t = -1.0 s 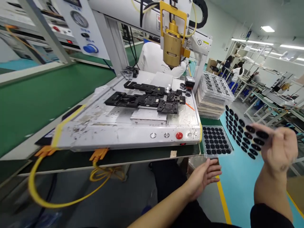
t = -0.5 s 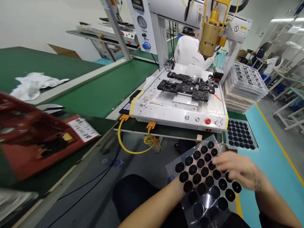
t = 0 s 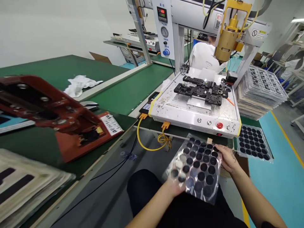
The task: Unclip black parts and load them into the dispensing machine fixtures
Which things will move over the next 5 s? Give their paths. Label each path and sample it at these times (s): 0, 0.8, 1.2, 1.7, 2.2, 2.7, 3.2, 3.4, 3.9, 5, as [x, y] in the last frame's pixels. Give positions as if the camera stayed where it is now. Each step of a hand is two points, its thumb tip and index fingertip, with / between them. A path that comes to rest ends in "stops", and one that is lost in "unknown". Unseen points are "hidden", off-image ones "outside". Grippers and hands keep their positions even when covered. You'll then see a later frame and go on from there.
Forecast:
clear sheet of black discs: [196, 168] [195, 138] [192, 139] stops
round black watch case: hidden hidden outside outside outside [181, 129] [226, 108] [239, 103] [254, 102] [218, 90]
round black watch case: [217, 91] [217, 91] [217, 91] [217, 91] [217, 91] [217, 91] [217, 91] [217, 91] [218, 91] [196, 90]
right hand: [215, 145]/[214, 150] [208, 146]/[205, 146] [188, 168]/[185, 173] [170, 180]/[170, 179] unknown

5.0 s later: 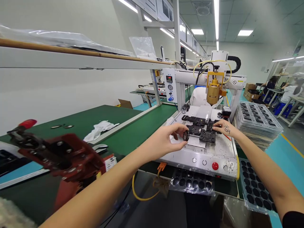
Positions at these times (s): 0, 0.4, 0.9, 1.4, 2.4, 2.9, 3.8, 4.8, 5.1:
round black watch case: [186, 136] [174, 151] [176, 176] [202, 196] [200, 194] [199, 194] [170, 209] [172, 213] [173, 212]
glossy black disc: hidden hidden hidden hidden [209, 193] [212, 191] [187, 205] [172, 212] [174, 211]
left hand: [185, 141]/[189, 133] [172, 157]/[177, 146] [174, 184]/[180, 170] [203, 205]/[208, 194] [200, 204]/[205, 194] [200, 203]/[201, 188] [164, 209]/[174, 196] [166, 213]/[176, 196] [169, 214]/[178, 196]
right hand: [213, 128]/[213, 128] [213, 128]/[214, 129] [231, 157]/[233, 154] [213, 189]/[209, 190] [212, 202]/[208, 203] [213, 190]/[212, 185] [188, 200]/[194, 207] [177, 207]/[182, 214] [178, 207]/[183, 215]

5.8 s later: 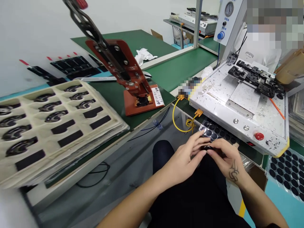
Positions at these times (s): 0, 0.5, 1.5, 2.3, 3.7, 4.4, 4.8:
round black watch case: [206, 148] [198, 144] [53, 227] hidden hidden hidden hidden
glossy black disc: [206, 148] [198, 143] outside hidden hidden hidden hidden
left hand: [205, 153]/[206, 132] [195, 149]/[198, 144] outside/[36, 221] unknown
right hand: [208, 151]/[206, 148] [201, 146]/[199, 144] [83, 209]/[44, 222] unknown

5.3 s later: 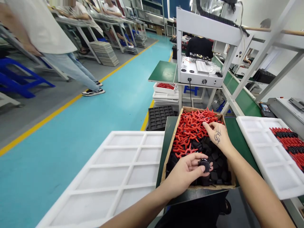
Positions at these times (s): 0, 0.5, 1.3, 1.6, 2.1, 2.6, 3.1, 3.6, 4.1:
round black watch case: [205, 165] [204, 163] [207, 164] [207, 166] [207, 166] [211, 172] [226, 165] [233, 170] [230, 173]
black plastic cover: [205, 165] [204, 163] [207, 164] [207, 166] [207, 166] [211, 172] [226, 165] [233, 170] [230, 173]
red plastic clip: hidden [224, 133] [219, 168] [216, 169] [215, 170] [221, 175] [234, 170] [242, 175] [237, 177]
red plastic clip: hidden hidden hidden hidden hidden hidden [207, 124] [219, 159] [220, 167]
left hand: [209, 168]/[208, 160] [208, 165]/[207, 158] [210, 167]/[211, 159] [212, 170]/[212, 160] [212, 171]/[212, 161] [212, 169]/[215, 159] [202, 130]/[203, 136] [217, 159]/[212, 157] [219, 166]/[215, 162]
right hand: [203, 123]/[207, 132] [222, 138]/[224, 144] [224, 171]/[220, 167] [220, 170]/[217, 169] [219, 172]/[217, 171] [223, 176]/[220, 173] [240, 171]/[234, 168] [249, 177]/[242, 173] [243, 177]/[238, 175]

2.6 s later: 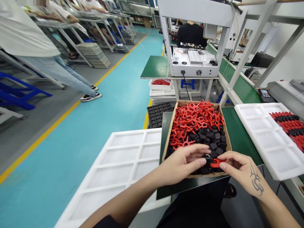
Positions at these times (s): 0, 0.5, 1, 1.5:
round black watch case: [207, 161] [223, 153] [229, 158] [225, 160]
black plastic cover: [207, 161] [223, 153] [229, 158] [225, 160]
red plastic clip: [217, 163] [231, 158] [238, 161] [233, 164]
red plastic clip: hidden [201, 115] [213, 149] [214, 156]
left hand: [206, 158]/[210, 149] [197, 122]/[199, 127] [211, 148]/[206, 146] [213, 155]/[210, 151]
right hand: [219, 164]/[217, 161] [236, 158]/[231, 155] [245, 162]/[239, 160] [239, 164]/[234, 161]

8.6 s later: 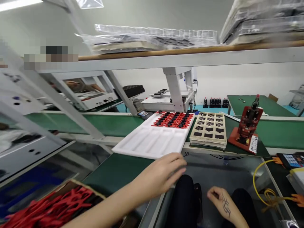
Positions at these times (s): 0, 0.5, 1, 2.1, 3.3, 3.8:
round black watch case: [199, 128] [199, 127] [233, 135] hidden hidden hidden
left hand: [183, 167]/[187, 166] [204, 125]/[202, 122] [228, 134]/[229, 136] unknown

